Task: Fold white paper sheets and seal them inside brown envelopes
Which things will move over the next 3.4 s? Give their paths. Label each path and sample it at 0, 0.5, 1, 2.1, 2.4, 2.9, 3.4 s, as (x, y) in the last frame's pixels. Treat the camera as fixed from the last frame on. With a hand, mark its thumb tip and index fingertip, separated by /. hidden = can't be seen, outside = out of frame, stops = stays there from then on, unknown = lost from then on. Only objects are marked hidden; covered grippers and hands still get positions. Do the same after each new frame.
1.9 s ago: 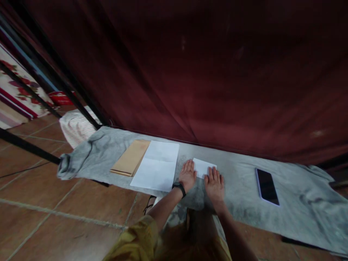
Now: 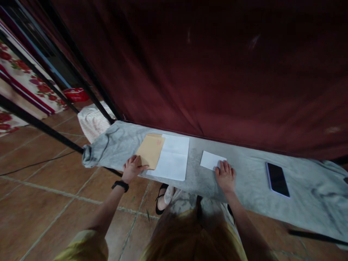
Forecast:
brown envelope: (151, 152) (152, 152) (148, 150) (191, 174) (191, 177) (195, 183) (197, 186)
left hand: (146, 166)/(140, 156) (147, 167)/(141, 159) (140, 156)/(135, 160) (203, 191)/(199, 185) (207, 200)/(206, 202) (199, 204)/(208, 175) (202, 204)/(212, 178)
right hand: (218, 169)/(221, 162) (218, 169)/(221, 162) (218, 169)/(221, 162) (208, 184)/(206, 183) (208, 181)/(206, 181) (213, 189)/(210, 191) (217, 193)/(213, 191)

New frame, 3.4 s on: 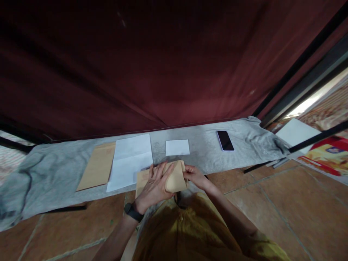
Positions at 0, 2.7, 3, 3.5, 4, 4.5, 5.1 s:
small folded white paper: (177, 147) (177, 147) (177, 147) (177, 147) (177, 147) (177, 148) (184, 152)
brown envelope: (162, 179) (163, 170) (162, 171) (153, 171) (150, 169) stops
left hand: (171, 192)/(173, 165) (167, 181)/(176, 165) (165, 181)/(175, 165) (160, 177)/(167, 159) (159, 176)/(157, 155) (158, 176)/(155, 154) (157, 177)/(153, 155)

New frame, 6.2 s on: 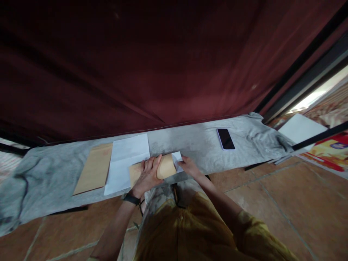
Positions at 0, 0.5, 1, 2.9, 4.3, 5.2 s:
brown envelope: (153, 170) (157, 169) (158, 168) (169, 151) (166, 151) (166, 152)
left hand: (162, 179)/(160, 156) (165, 178)/(164, 155) (165, 177)/(165, 155) (170, 169)/(165, 159) (165, 171)/(168, 167) (174, 178)/(175, 168)

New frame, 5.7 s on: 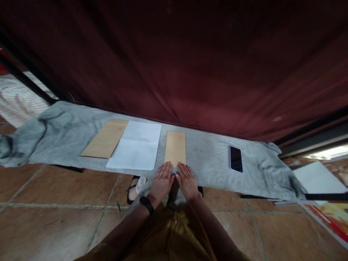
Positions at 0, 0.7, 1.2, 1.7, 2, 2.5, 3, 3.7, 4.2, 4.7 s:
brown envelope: (176, 149) (176, 149) (176, 149) (177, 148) (181, 143) (187, 151) (183, 151) (182, 151) (189, 150) (212, 146)
left hand: (172, 177)/(173, 166) (169, 175)/(169, 166) (166, 167)/(168, 159) (171, 162)/(170, 155) (185, 163)/(181, 153) (183, 167)/(179, 169) (177, 166)/(174, 168) (177, 167)/(174, 169) (184, 166)/(180, 167) (204, 162)/(200, 160)
right hand: (177, 175)/(177, 166) (178, 177)/(177, 165) (176, 176)/(176, 165) (178, 173)/(177, 163) (185, 167)/(182, 162) (185, 167)/(184, 171) (188, 173)/(185, 168) (189, 176)/(189, 167) (200, 166)/(198, 167) (220, 165)/(219, 166)

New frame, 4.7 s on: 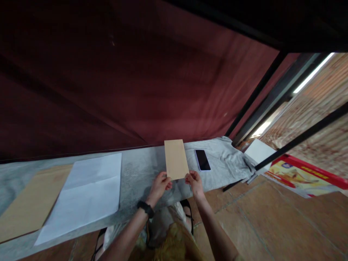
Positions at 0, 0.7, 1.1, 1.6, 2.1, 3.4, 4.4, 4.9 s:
brown envelope: (176, 159) (181, 163) stops
creased white paper sheet: (87, 189) (87, 189) (87, 189) (87, 189) (87, 189) (88, 191) (108, 187) (113, 190)
left hand: (173, 177)/(170, 177) (179, 178)/(176, 175) (177, 181)/(176, 175) (174, 189)/(175, 182) (109, 218)/(97, 206) (101, 219)/(96, 211) (87, 219)/(84, 207) (83, 193)/(113, 185)
right hand: (187, 174)/(189, 175) (193, 173)/(192, 174) (194, 176)/(193, 175) (193, 177)/(194, 175) (169, 188)/(168, 184) (118, 209)/(114, 210) (130, 178)/(127, 179) (109, 243)/(104, 245)

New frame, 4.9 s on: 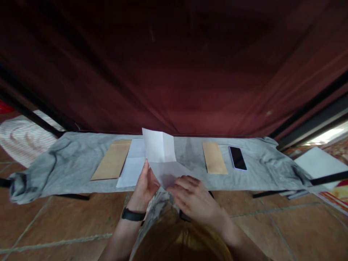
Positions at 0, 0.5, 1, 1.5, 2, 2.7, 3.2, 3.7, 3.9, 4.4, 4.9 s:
creased white paper sheet: (166, 162) (176, 177) (184, 169) (184, 171) (183, 162) stops
left hand: (148, 159)/(163, 159) (169, 180)/(169, 177) (175, 171)/(175, 170) (170, 168)/(171, 167) (169, 172)/(169, 170) (169, 169)/(165, 160) (170, 168)/(172, 161) (184, 171)/(187, 161) (182, 170)/(182, 161) (181, 162)/(183, 154) (181, 162)/(179, 154)
right hand: (172, 196)/(167, 197) (178, 204)/(174, 197) (209, 180)/(206, 170) (204, 180)/(200, 173) (201, 168)/(200, 169) (199, 171)/(197, 163) (189, 173)/(185, 167) (186, 161)/(182, 157) (181, 160)/(179, 156) (183, 162)/(182, 155) (186, 162)/(186, 156)

